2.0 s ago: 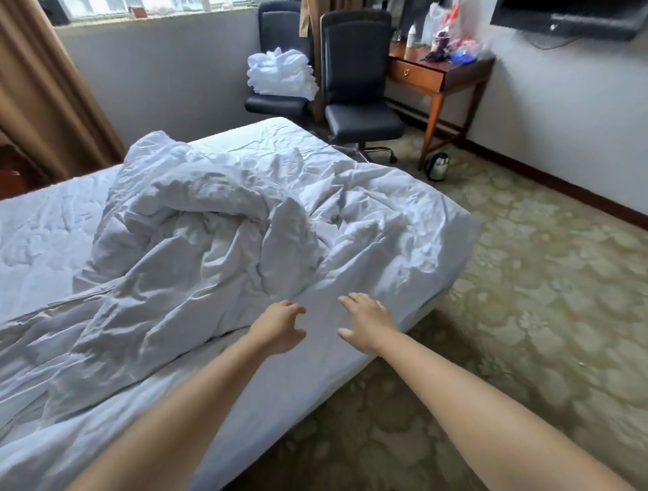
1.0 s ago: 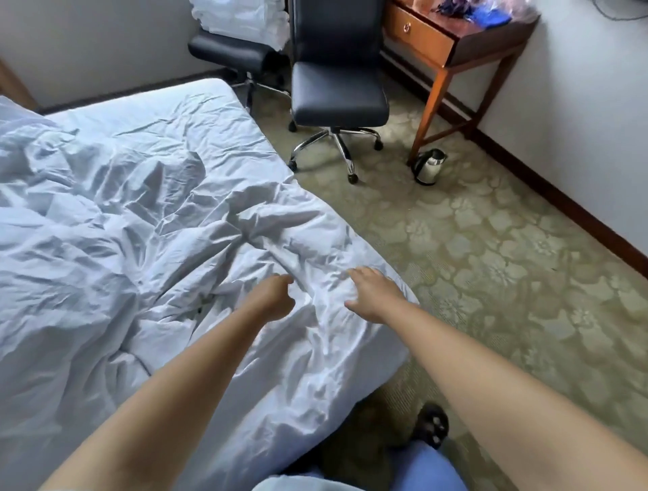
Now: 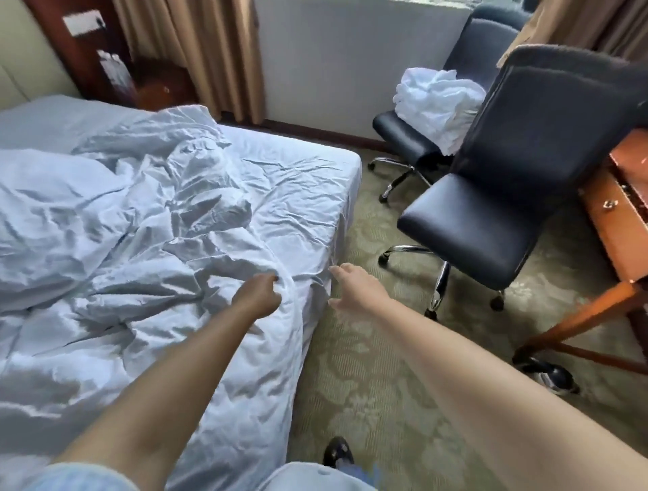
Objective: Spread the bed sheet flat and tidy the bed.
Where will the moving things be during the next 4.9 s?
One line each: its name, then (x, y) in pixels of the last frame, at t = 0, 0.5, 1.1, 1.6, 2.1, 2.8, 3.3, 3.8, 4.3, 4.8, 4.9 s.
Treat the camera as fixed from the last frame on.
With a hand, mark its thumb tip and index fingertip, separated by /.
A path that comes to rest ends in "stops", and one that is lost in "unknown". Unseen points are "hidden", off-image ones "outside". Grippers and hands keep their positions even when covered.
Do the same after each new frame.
white duvet: (137, 263) (137, 263) (137, 263) (137, 263) (117, 250) (172, 227) (171, 236) (199, 208) (222, 214) stops
left hand: (274, 293)/(277, 278) (270, 228)/(266, 219) (266, 186)/(257, 187) (248, 197)/(221, 190) (229, 191)/(222, 192) (267, 167)/(270, 162) (270, 171)/(268, 170) (308, 155)/(303, 158) (344, 163)/(324, 158) (304, 170)/(289, 169) (298, 171)/(284, 171)
right hand: (329, 297)/(329, 262) (319, 209)/(309, 190) (288, 160)/(274, 151) (264, 165)/(250, 162) (268, 162)/(251, 161) (273, 160)/(246, 152) (260, 159)/(254, 168) (308, 135)/(306, 144) (347, 147)/(329, 155) (305, 160)/(286, 165) (302, 159)/(283, 167)

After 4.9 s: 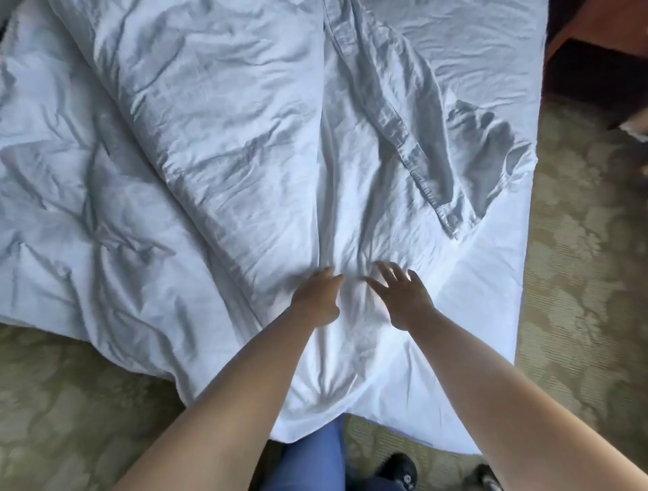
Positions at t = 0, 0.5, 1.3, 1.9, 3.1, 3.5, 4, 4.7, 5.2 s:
white duvet: (238, 182) (258, 197) (327, 252) (324, 274) (377, 262) (386, 287) (435, 328) (210, 200) (210, 200)
left hand: (329, 300)/(342, 272) (361, 313)/(355, 266) (439, 466)/(453, 422) (445, 417)/(446, 371) (506, 375)/(479, 327) (501, 388)/(487, 355) (562, 477)/(543, 437) outside/(639, 319) (541, 195)/(516, 173)
right hand: (397, 308)/(365, 269) (412, 261)/(412, 268) (514, 457)/(499, 439) (498, 414)/(487, 367) (504, 314)/(508, 277) (552, 319)/(545, 322) (615, 449)/(593, 427) outside (612, 172)/(587, 134)

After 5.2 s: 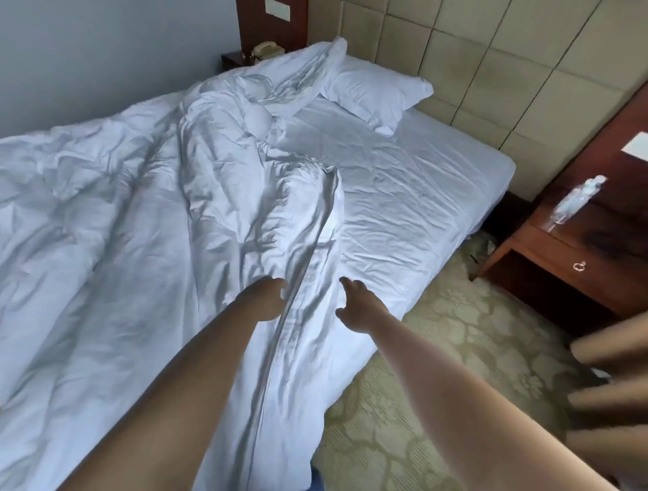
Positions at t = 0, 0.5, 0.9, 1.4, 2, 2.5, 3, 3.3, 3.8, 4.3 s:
white duvet: (172, 243) (172, 243) (172, 243) (186, 262) (185, 273) (219, 244) (259, 250) (281, 249) (153, 296) (153, 296)
left hand: (280, 298)/(284, 280) (297, 232)/(297, 222) (331, 213)/(317, 203) (332, 223)/(314, 203) (319, 218)/(315, 206) (388, 212)/(383, 209) (475, 235)/(460, 226) (515, 228)/(494, 219) (532, 241)/(508, 224) (492, 200)/(476, 188)
right hand: (340, 307)/(342, 276) (349, 224)/(344, 206) (351, 193)/(334, 181) (340, 205)/(327, 202) (333, 197)/(333, 200) (417, 190)/(413, 188) (510, 210)/(513, 206) (554, 189)/(543, 190) (549, 218)/(522, 204) (511, 184)/(490, 169)

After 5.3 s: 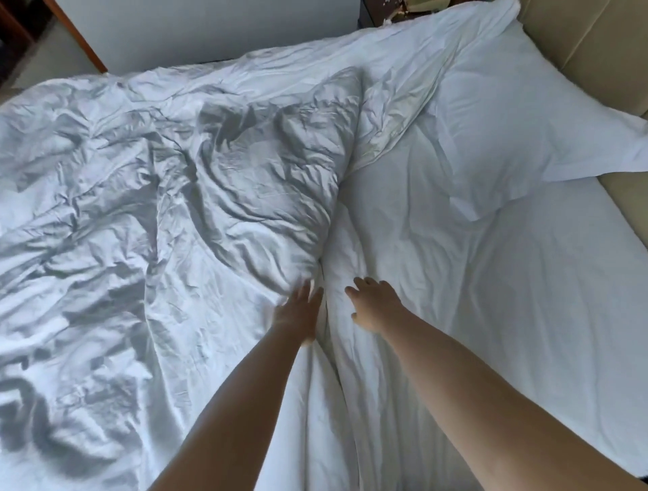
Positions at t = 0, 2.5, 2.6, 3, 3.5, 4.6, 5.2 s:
white duvet: (162, 248) outside outside outside (321, 374) (384, 244) (373, 248)
left hand: (305, 320)/(318, 279) outside outside outside (504, 414)/(519, 369) (489, 298)/(487, 280) (450, 326)/(449, 287)

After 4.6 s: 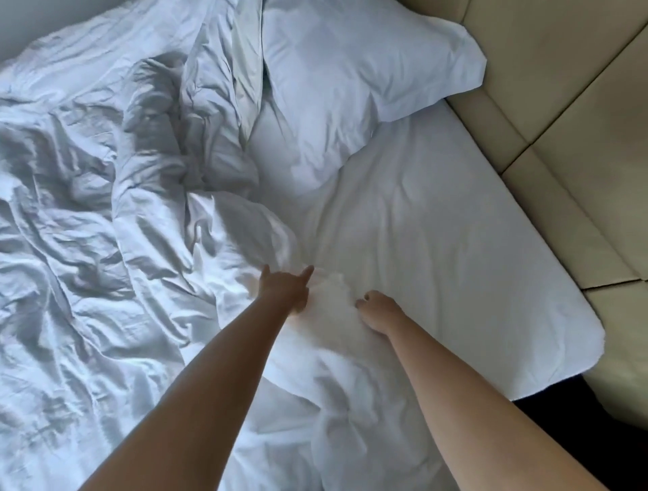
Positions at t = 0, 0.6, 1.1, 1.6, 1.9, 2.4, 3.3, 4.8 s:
white duvet: (157, 263) (138, 276) (125, 301) (107, 310) (89, 310) (94, 324) (68, 344) (279, 184)
left hand: (303, 285)/(309, 261) (278, 323)/(279, 277) (275, 340)/(240, 294) (220, 362)/(215, 320) (204, 372)/(208, 333) (205, 371)/(213, 334) (197, 368)/(209, 337) (503, 206)/(486, 101)
right hand: (358, 300)/(364, 309) (288, 332)/(303, 321) (261, 399)/(268, 381) (277, 361)/(304, 324) (271, 372)/(282, 369) (265, 370)/(264, 400) (278, 312)/(278, 272) (630, 81)/outside

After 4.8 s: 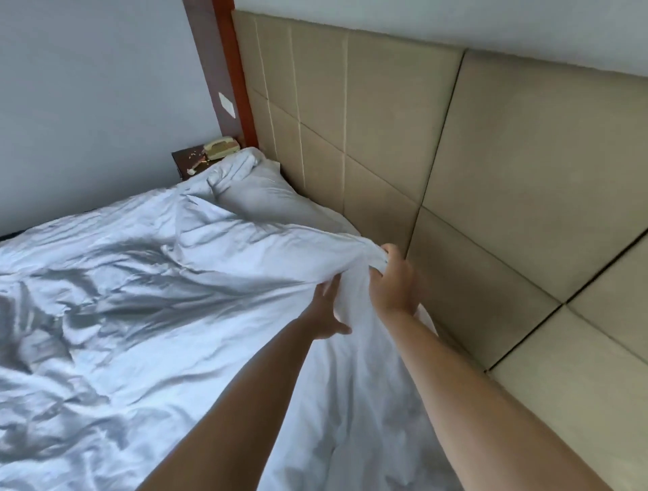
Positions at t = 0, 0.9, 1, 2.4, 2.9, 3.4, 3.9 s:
white duvet: (213, 329) (254, 317) (254, 317) (313, 377) (354, 401) (246, 356) (246, 356)
left hand: (352, 329)/(333, 271) (355, 327)/(358, 288) (356, 321)/(359, 283) (402, 448)/(403, 392) (478, 450)/(504, 418) (427, 431)/(447, 401) outside/(362, 447)
right hand: (374, 267)/(383, 249) (389, 310)/(406, 290) (392, 310)/(411, 291) (424, 428)/(445, 420) (554, 446)/(576, 409) (490, 468)/(505, 451) outside

